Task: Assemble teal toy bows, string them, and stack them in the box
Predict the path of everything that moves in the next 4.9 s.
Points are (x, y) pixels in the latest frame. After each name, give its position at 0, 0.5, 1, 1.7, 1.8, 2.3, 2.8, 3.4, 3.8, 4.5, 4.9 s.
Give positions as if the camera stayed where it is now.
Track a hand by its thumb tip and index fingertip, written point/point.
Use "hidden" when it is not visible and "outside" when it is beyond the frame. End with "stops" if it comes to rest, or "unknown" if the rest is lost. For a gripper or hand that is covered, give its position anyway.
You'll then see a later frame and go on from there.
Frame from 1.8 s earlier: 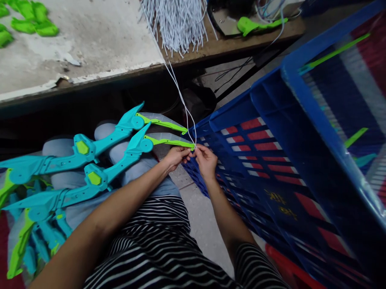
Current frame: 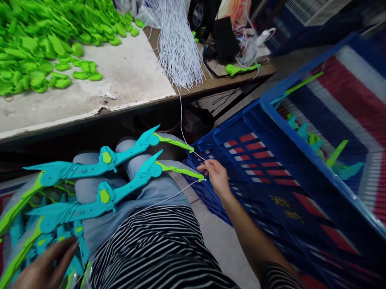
teal and green toy bow: (107, 158) (107, 158) (107, 158) (108, 158) (108, 157) (109, 157) (106, 156) (103, 160) (97, 163) (80, 168) (55, 181)
teal and green toy bow: (106, 196) (117, 211) (111, 206) stops
white bow string: (182, 120) (187, 125) (191, 117) (186, 121) (184, 123) (173, 152) (114, 176) (83, 201) (72, 183) (79, 176) (64, 185)
right hand: (204, 160)/(203, 163) (202, 150)/(202, 153) (201, 149)/(200, 152) (197, 150)/(195, 152) (195, 150)/(193, 152) (190, 153)/(193, 138) (168, 142)/(166, 131) (87, 169)/(80, 165) (84, 171)/(83, 164) (85, 170)/(84, 165) outside

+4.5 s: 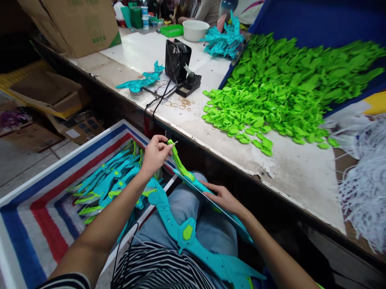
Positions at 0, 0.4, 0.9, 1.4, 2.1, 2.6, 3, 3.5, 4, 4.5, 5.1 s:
teal and green toy bow: (208, 193) (207, 196) (211, 200) (218, 208) (220, 211) (221, 212) (221, 212) (214, 209) stops
teal and green toy bow: (187, 233) (187, 233) (187, 233) (187, 233) (187, 233) (187, 233) (187, 233) (187, 233) (180, 235) (195, 252) (195, 257)
white bow string: (208, 201) (202, 200) (170, 150) (224, 223) (226, 234) (222, 240) (219, 241) (137, 200) stops
white bow string: (142, 242) (142, 242) hidden hidden hidden hidden hidden hidden (169, 275) (175, 274) (166, 269)
left hand: (174, 143)/(169, 141) (175, 151)/(170, 148) (167, 158)/(164, 159) (167, 146)/(164, 146) (167, 147)/(163, 151) (168, 157)/(163, 159) (166, 160)/(165, 164) (137, 224)/(139, 221) (130, 228)/(122, 245) (130, 221)/(132, 217) (123, 193)/(122, 196)
right hand: (202, 192)/(196, 181) (189, 160)/(185, 153) (183, 136)/(182, 141) (167, 158)/(165, 162) (166, 150)/(160, 143) (168, 153)/(166, 157) (168, 157)/(166, 162) (133, 201)/(125, 196) (136, 203)/(132, 189) (143, 213)/(138, 198) (142, 213)/(138, 199)

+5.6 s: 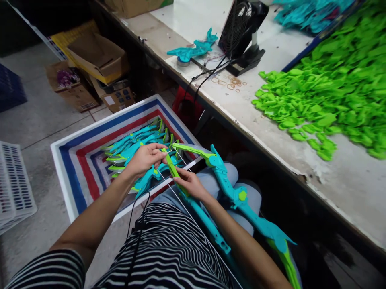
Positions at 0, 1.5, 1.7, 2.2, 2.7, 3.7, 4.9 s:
teal and green toy bow: (214, 233) (229, 229) (230, 229) (231, 232) (236, 245) (228, 249) (230, 201)
white bow string: (185, 165) (185, 165) (185, 165) (185, 165) (185, 165) (185, 165) (265, 190)
white bow string: (196, 225) (223, 231) (223, 232) (227, 237) (216, 237) (202, 243) (245, 172)
left hand: (172, 153)/(168, 149) (194, 143)/(186, 145) (196, 145)/(189, 147) (187, 143)/(184, 145) (191, 152)/(184, 153) (168, 164)/(168, 160) (214, 185)/(228, 171)
right hand: (172, 179)/(168, 169) (192, 143)/(188, 146) (191, 141)/(185, 140) (187, 146)/(181, 142) (189, 147)/(187, 152) (192, 165)/(187, 166) (268, 193)/(263, 189)

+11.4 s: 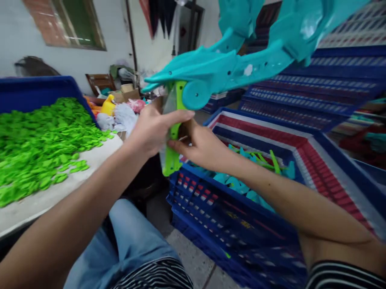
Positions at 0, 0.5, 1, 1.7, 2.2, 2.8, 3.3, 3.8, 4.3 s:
teal and green toy bow: (238, 20) (68, 221) (70, 251) (91, 232) (91, 231) (96, 222) (95, 224) (91, 225) (93, 227)
teal and green toy bow: (289, 40) (98, 245) (104, 273) stops
small green plastic cap: hidden hidden hidden hidden (78, 182) (82, 178) (77, 182) (76, 208) (89, 224)
left hand: (194, 110)/(188, 102) outside unknown
right hand: (167, 140)/(169, 127) outside (66, 268)/(39, 275) (60, 173)/(61, 171) (73, 181)/(75, 176) (76, 184)/(82, 176) (76, 186)/(73, 180) (73, 210)/(72, 207) (87, 228)/(84, 227)

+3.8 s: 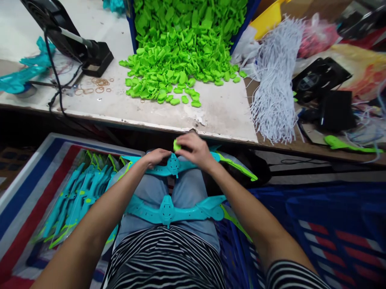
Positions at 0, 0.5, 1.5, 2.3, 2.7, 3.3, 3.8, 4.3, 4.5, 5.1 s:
teal and green toy bow: (167, 210) (167, 210) (167, 210) (167, 210) (167, 210) (167, 210) (167, 210) (167, 210) (168, 204) (174, 198)
small green plastic cap: (177, 146) (173, 163) (174, 162) hidden hidden hidden hidden hidden hidden hidden
small green plastic cap: (196, 104) (196, 104) (196, 104) (206, 117) (205, 120) (179, 170) (178, 172) (175, 164) stops
small green plastic cap: hidden hidden hidden hidden (195, 98) (195, 98) (195, 98) (196, 97) (195, 96) (209, 122)
left hand: (176, 152)/(174, 158) (175, 154)/(174, 158) (170, 169)/(170, 165) (178, 161)/(178, 163) (184, 163)/(176, 165) (184, 163)/(176, 167) (182, 171)/(176, 165) (168, 179)/(176, 172) (168, 204)/(170, 189) (173, 193)/(175, 187)
right hand: (175, 148)/(173, 142) (171, 167)/(168, 162) (194, 121)/(190, 121) (207, 111)/(206, 111) (198, 124)/(198, 120) (179, 172)/(177, 167) (175, 175)/(178, 158) (197, 99)/(197, 97) (198, 98)/(196, 96) (205, 125)/(203, 121)

